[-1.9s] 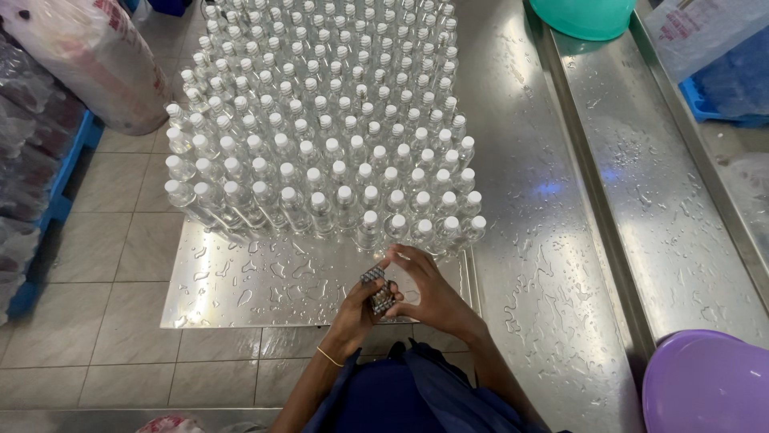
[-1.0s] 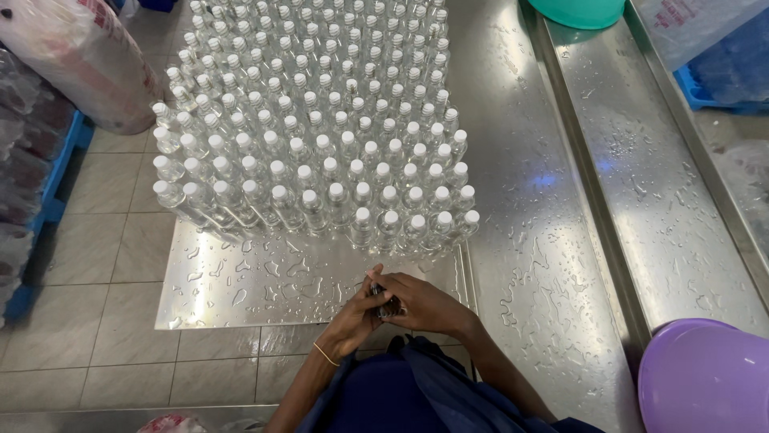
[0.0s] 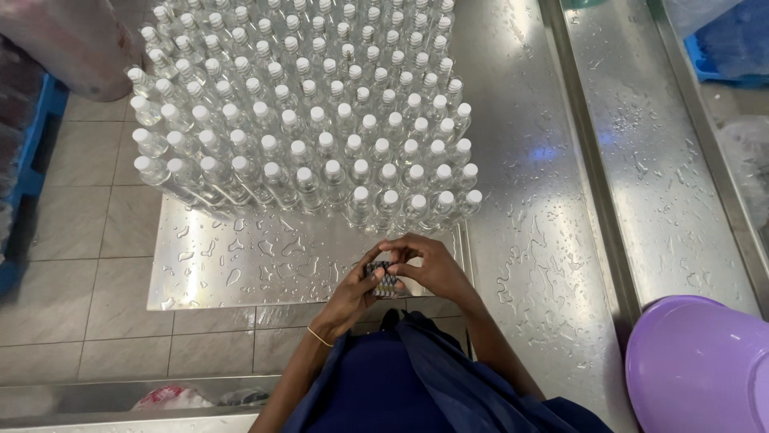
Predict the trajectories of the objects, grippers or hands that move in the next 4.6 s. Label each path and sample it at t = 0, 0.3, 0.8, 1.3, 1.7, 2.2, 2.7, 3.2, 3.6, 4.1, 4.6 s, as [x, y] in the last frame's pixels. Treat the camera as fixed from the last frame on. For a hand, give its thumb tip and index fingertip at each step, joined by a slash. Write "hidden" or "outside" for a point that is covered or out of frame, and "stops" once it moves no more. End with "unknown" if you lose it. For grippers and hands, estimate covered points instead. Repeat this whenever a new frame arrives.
stack of patterned shrink sleeves: [382, 278] [386, 282] [385, 286] [355, 284] [351, 281] [361, 246] [371, 236] [365, 243] [356, 233] [364, 233] [366, 238]
clear shrink sleeve: hidden hidden hidden [370, 251] [428, 154] [417, 87] [418, 98] stops
left hand: [381, 268]/[386, 243] [386, 273]/[393, 250] [385, 277]/[396, 257] [353, 274]/[367, 256] [350, 272]/[363, 255] [360, 236]/[367, 222] [368, 227]/[375, 214] [361, 233]/[367, 221] [352, 223]/[359, 210] [362, 223]/[371, 210] [366, 231]/[378, 222]
right hand: [387, 270]/[381, 244] [391, 271]/[388, 250] [390, 278]/[390, 255] [376, 253]/[372, 238] [428, 151]/[429, 138] [416, 84]/[415, 76] [416, 101]/[421, 98] [415, 107]/[410, 88] [410, 105]/[409, 86] [368, 225]/[362, 208] [371, 234]/[366, 212]

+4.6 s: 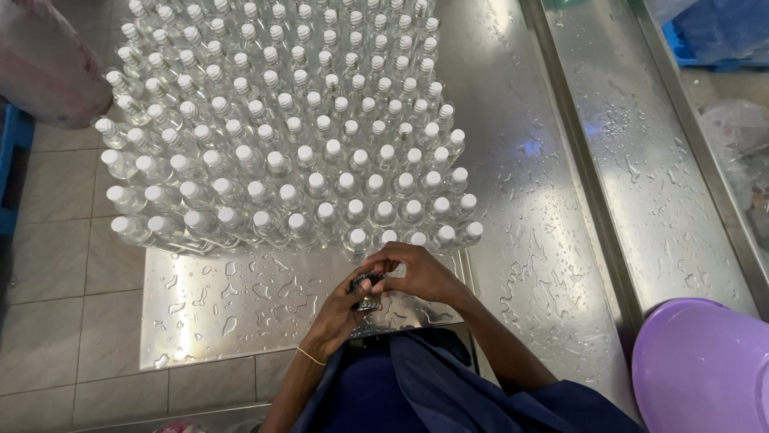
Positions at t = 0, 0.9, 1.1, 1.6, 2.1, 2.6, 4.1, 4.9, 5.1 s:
clear shrink sleeve: hidden [388, 244] [429, 161] [434, 120] [434, 130] stops
left hand: [366, 283]/[377, 268] [365, 277]/[377, 261] [363, 283]/[375, 264] [353, 281]/[362, 262] [356, 279]/[365, 260] [356, 274]/[367, 257] [373, 280]/[383, 265] [371, 274]/[378, 259] [371, 273]/[378, 259]
right hand: [372, 291]/[365, 265] [391, 243]/[386, 236] [431, 159]/[426, 160] [435, 120]/[430, 112] [433, 134]/[437, 121] [392, 244]/[388, 225] [466, 133]/[467, 119] [461, 130]/[461, 121] [462, 128]/[460, 121]

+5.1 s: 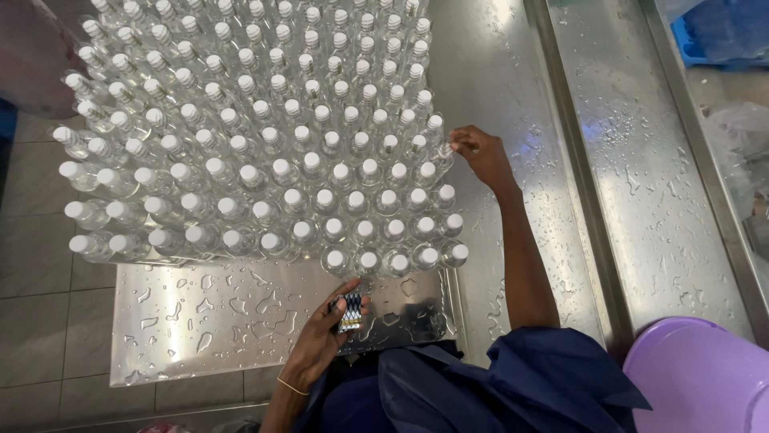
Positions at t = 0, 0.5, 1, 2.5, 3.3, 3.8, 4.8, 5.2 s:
stack of patterned shrink sleeves: [350, 313] [348, 312] [341, 315] [343, 339] [345, 348] [349, 336] [341, 312] [342, 314]
clear shrink sleeve: hidden hidden hidden hidden hidden [358, 312] [436, 163] [431, 169]
left hand: [346, 301]/[357, 282] [344, 301]/[355, 282] [338, 305]/[348, 285] [343, 328]/[354, 309] [347, 337]/[359, 313] [346, 323]/[363, 304] [336, 303]/[347, 282] [337, 304]/[348, 283]
right hand: [452, 143]/[450, 136] [449, 157]/[451, 139] [435, 162]/[444, 143] [340, 341]/[334, 322] [351, 333]/[347, 314] [363, 316]/[356, 304] [435, 165]/[432, 156] [428, 177]/[434, 163]

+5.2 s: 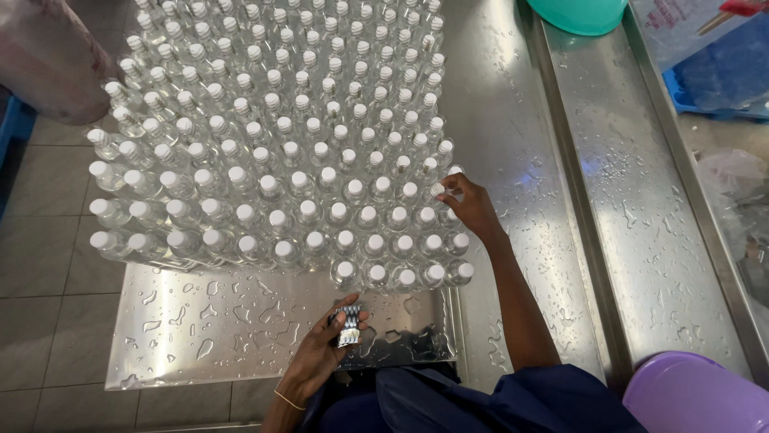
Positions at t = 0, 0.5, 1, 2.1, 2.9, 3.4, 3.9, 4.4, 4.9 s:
stack of patterned shrink sleeves: [348, 326] [335, 328] [334, 352] [337, 337] [336, 334] [332, 333] [336, 341] [331, 350] [325, 344]
left hand: [345, 315]/[356, 296] [331, 319]/[344, 297] [339, 338]/[349, 318] [334, 327]/[345, 306] [333, 325]/[344, 305] [330, 323]/[341, 304] [335, 328]/[345, 306] [332, 338]/[346, 316] [322, 335]/[336, 311]
right hand: [437, 198]/[443, 186] [441, 202]/[442, 182] [339, 339]/[332, 324] [408, 183]/[404, 175] [414, 196]/[415, 186] [404, 200]/[405, 180] [337, 324]/[330, 307] [335, 331]/[327, 316] [378, 182]/[375, 171]

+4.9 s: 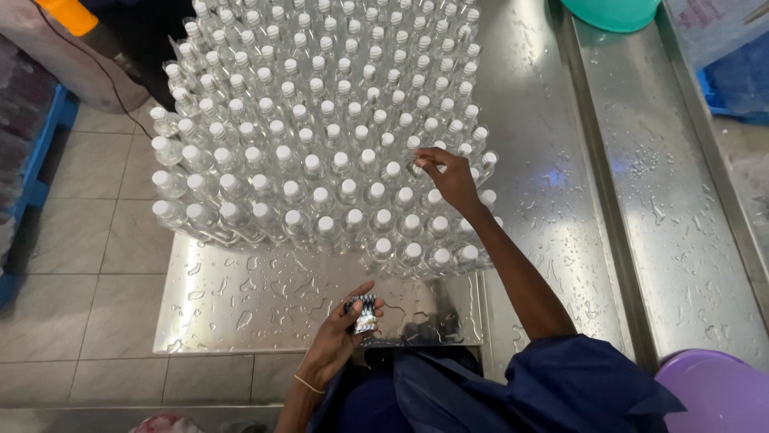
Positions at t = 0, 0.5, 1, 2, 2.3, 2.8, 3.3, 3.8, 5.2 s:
stack of patterned shrink sleeves: [363, 314] [359, 310] [357, 311] [360, 317] [360, 313] [350, 310] [348, 308] [345, 307] [343, 312]
clear shrink sleeve: hidden hidden hidden hidden [359, 283] [386, 155] [396, 167] [393, 170] hidden
left hand: [362, 303]/[372, 285] [355, 300]/[364, 282] [353, 301]/[362, 284] [360, 306]/[367, 286] [357, 303]/[365, 286] [347, 300]/[356, 280] [344, 299]/[352, 280] [341, 299]/[349, 280] [338, 303]/[348, 282]
right hand: [417, 162]/[413, 151] [417, 168]/[416, 160] [421, 173]/[424, 170] [362, 300]/[354, 286] [363, 291]/[353, 277] [387, 156]/[381, 146] [395, 170]/[393, 163] [393, 175]/[387, 159] [359, 162]/[353, 156]

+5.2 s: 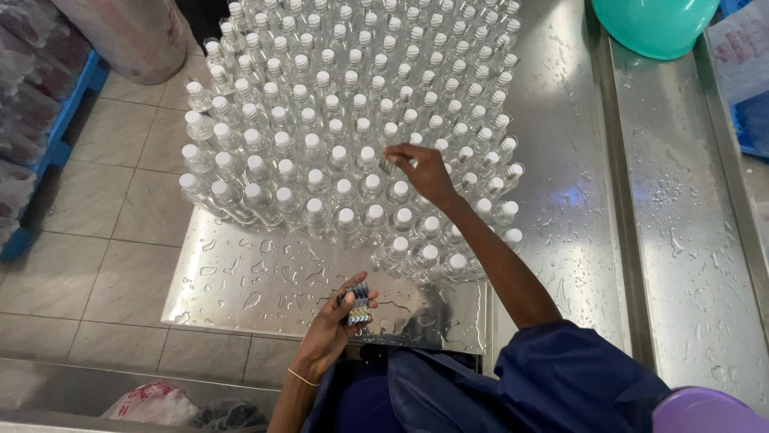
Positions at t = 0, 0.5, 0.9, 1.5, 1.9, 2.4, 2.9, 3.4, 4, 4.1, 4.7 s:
stack of patterned shrink sleeves: [357, 304] [353, 304] [356, 304] [350, 308] [346, 308] [340, 311] [338, 308] [336, 309] [335, 312] [333, 314] [307, 315]
clear shrink sleeve: [392, 161] [400, 154] [399, 155] [397, 154] [395, 151] [395, 154] [396, 154] [396, 153] [395, 154] [393, 153] [335, 288]
left hand: [354, 295]/[364, 275] [349, 295]/[358, 276] [352, 296]/[361, 277] [345, 297]/[355, 278] [341, 299]/[351, 279] [333, 301]/[343, 282] [331, 300]/[341, 280] [330, 302]/[339, 282] [328, 305]/[337, 284] [327, 305]/[335, 285] [297, 306]/[308, 287]
right hand: [389, 157]/[384, 151] [397, 153]/[395, 149] [395, 155]/[398, 157] [395, 159]/[397, 149] [393, 159]/[388, 143] [395, 165]/[389, 146] [392, 163]/[393, 146] [398, 161]/[393, 149] [396, 166]/[387, 150] [401, 168]/[382, 142] [347, 291]/[338, 279]

